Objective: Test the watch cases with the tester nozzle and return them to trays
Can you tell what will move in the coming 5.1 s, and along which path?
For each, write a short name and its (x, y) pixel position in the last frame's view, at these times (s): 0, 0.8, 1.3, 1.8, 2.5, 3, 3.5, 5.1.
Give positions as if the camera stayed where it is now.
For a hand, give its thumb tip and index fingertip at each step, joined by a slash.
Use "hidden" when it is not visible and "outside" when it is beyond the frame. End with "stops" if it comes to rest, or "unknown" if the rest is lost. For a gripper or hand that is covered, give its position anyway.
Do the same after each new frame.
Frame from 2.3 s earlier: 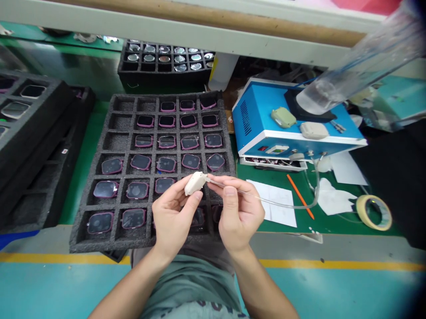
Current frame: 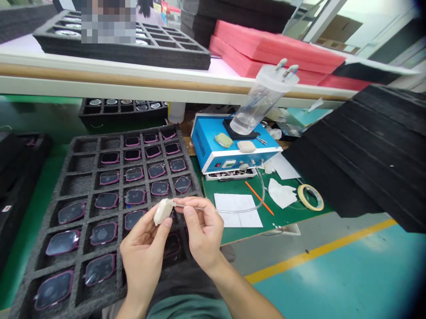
white watch case: (163, 211) (163, 211) (163, 211) (164, 211) (164, 211) (164, 211) (164, 211) outside
tester nozzle with clear tube: (179, 205) (179, 205) (179, 206) (179, 206) (179, 205) (179, 205) (179, 206) (169, 199)
right hand: (188, 208)/(184, 206) (187, 208)/(184, 206) (186, 208)/(183, 205) (187, 207)/(183, 206) (187, 207)/(183, 206) (187, 207)/(183, 205) (187, 207)/(183, 206) outside

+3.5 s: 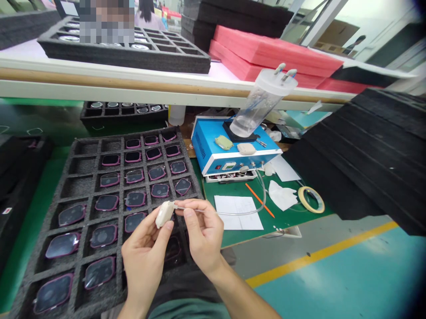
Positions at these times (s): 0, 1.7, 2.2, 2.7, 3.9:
white watch case: (164, 214) outside hidden hidden hidden
tester nozzle with clear tube: (180, 208) (169, 202) (169, 202) (169, 202) (186, 219)
right hand: (188, 209)/(184, 208) outside unknown

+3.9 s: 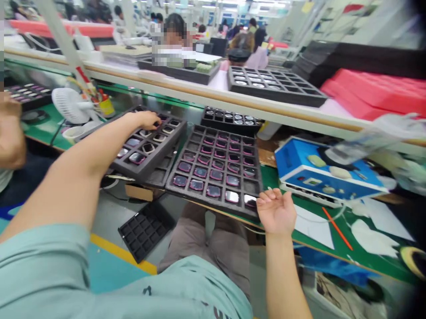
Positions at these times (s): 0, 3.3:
tester nozzle with clear tube: (271, 191) (274, 200)
right hand: (291, 191)/(278, 196) (283, 199)/(280, 202)

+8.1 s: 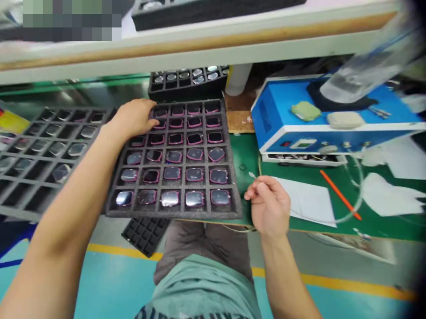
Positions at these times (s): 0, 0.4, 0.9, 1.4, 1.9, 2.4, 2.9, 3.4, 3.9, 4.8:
tester nozzle with clear tube: (254, 176) (253, 181) (237, 186) (236, 179) (237, 177) stops
purple watch case: (110, 121) (145, 109) stops
purple watch case: (220, 198) (218, 190) (215, 181) (219, 177) stops
right hand: (256, 183)/(255, 180) (274, 186)/(260, 182) (253, 188)/(249, 185) (249, 184)/(247, 180) (251, 183)/(248, 179) (251, 182)/(248, 179) (252, 182)/(248, 179) (251, 182)/(248, 179) (250, 183)/(247, 180) (250, 180)/(244, 177)

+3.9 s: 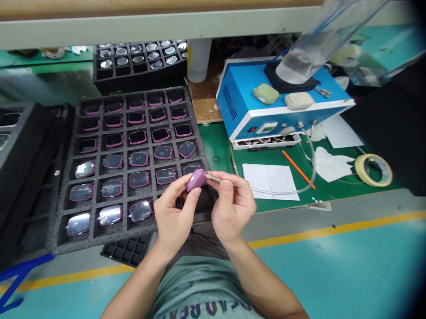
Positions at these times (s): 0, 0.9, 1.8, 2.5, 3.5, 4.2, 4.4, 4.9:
tester nozzle with clear tube: (211, 178) (211, 175) (211, 176) (211, 177) (241, 181) (239, 167) (223, 165) (205, 175)
purple watch case: (196, 181) (194, 180) (194, 181) (194, 181) (204, 201) (200, 200) stops
purple watch case: (190, 169) (190, 169) (190, 169) (190, 169) (190, 169) (199, 175) (200, 166) (180, 169)
left hand: (199, 189)/(193, 174) (198, 187)/(192, 173) (196, 188)/(193, 173) (195, 189)/(191, 174) (207, 214)/(208, 204) (191, 174)/(192, 180) (195, 175)/(199, 174) (184, 172)/(174, 158)
right hand: (225, 182)/(221, 179) (224, 178)/(218, 175) (224, 179)/(218, 176) (224, 179)/(217, 176) (262, 180)/(254, 180) (255, 175)/(247, 168) (240, 170)/(234, 164) (218, 179)/(213, 173)

